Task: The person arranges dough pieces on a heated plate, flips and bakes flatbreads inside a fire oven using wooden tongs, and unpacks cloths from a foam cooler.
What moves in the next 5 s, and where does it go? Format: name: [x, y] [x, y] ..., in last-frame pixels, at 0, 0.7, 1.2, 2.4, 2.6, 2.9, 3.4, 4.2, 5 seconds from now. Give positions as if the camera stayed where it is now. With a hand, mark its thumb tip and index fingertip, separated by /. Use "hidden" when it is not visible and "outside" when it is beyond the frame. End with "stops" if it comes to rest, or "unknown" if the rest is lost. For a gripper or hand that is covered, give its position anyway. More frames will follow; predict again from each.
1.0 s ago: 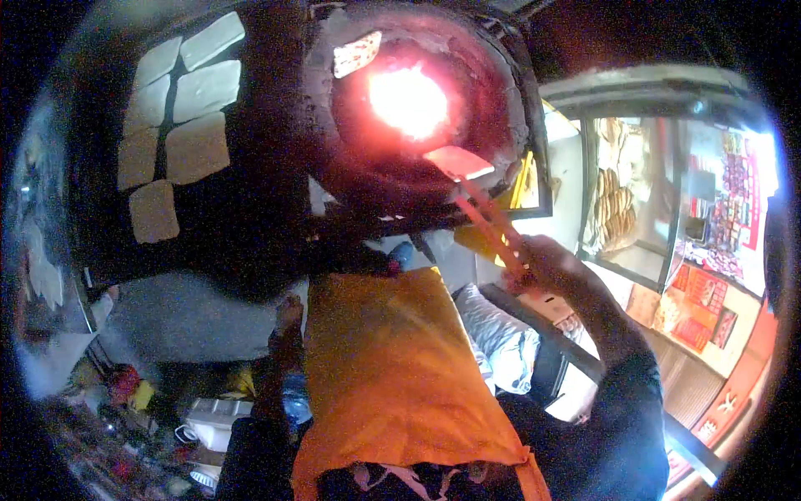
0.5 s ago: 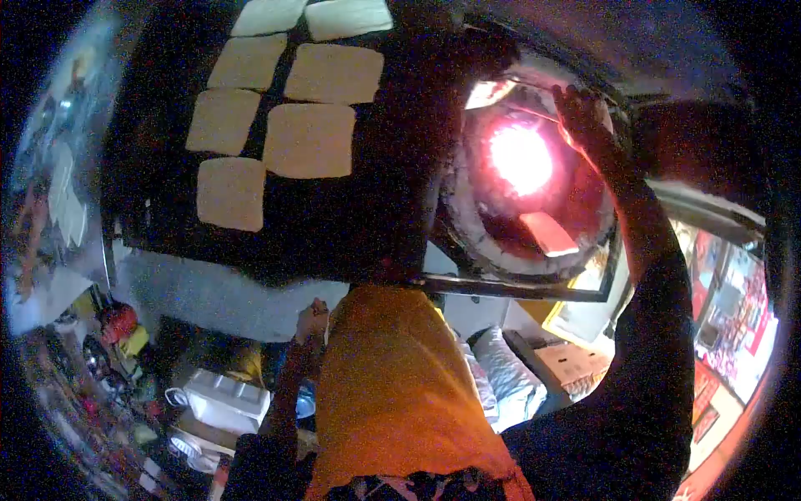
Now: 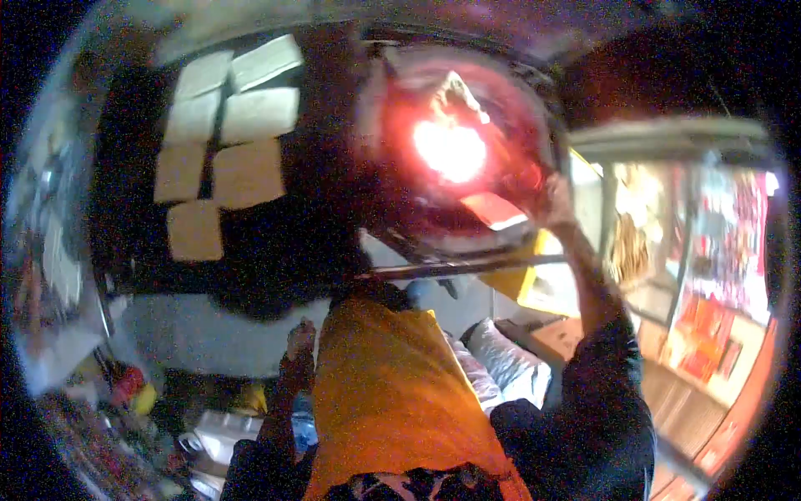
wooden tongs: [503, 148] [586, 328] [541, 324] [430, 356] [423, 351] hidden hidden [427, 367] [528, 345]
baked flatbread with brown spots: [458, 98] [598, 289] [601, 281] hidden hidden hidden hidden hidden hidden
black griddle plate: [238, 163] [238, 163] [238, 163] [238, 163] [238, 163] [238, 163] [243, 163] [393, 164] [453, 163]
white cloth: [302, 336] [366, 337] [330, 355] [241, 406] [171, 367] [98, 218] [115, 196] [208, 168] [317, 155]
left hand: [313, 322]/[307, 322] [383, 329]/[367, 332] [335, 359]/[326, 357] [254, 403]/[243, 383] [167, 342]/[165, 339] [102, 228]/[100, 226] [129, 190]/[125, 189] [198, 166]/[197, 154] [319, 128]/[313, 129]
right hand: [523, 187]/[524, 176] [583, 339]/[574, 339] [532, 345]/[519, 341] [438, 381]/[438, 374] [448, 391]/[448, 384] [453, 402]/[453, 395] [433, 413]/[433, 404] [420, 389]/[418, 386] [513, 355]/[505, 354]

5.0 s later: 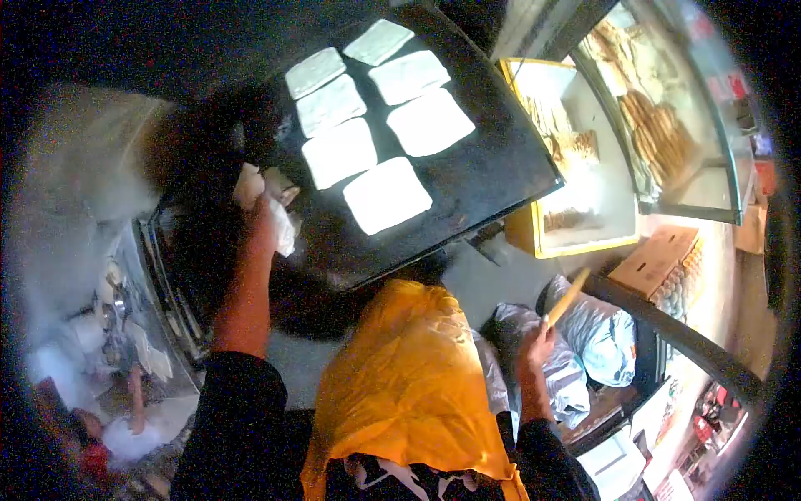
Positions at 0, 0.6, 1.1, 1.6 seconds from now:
wooden tongs: [564, 302] [315, 343] [287, 284] [323, 302]
black griddle plate: [388, 150] [384, 132] stops
white cloth: [269, 210] [276, 326] [314, 322] [356, 336]
left hand: [255, 194]/[260, 193] [283, 345]/[298, 322] [326, 343]/[311, 328] [373, 352]/[356, 339]
right hand: [546, 319]/[540, 319] [325, 362]/[336, 327] [651, 21]/[639, 17] outside

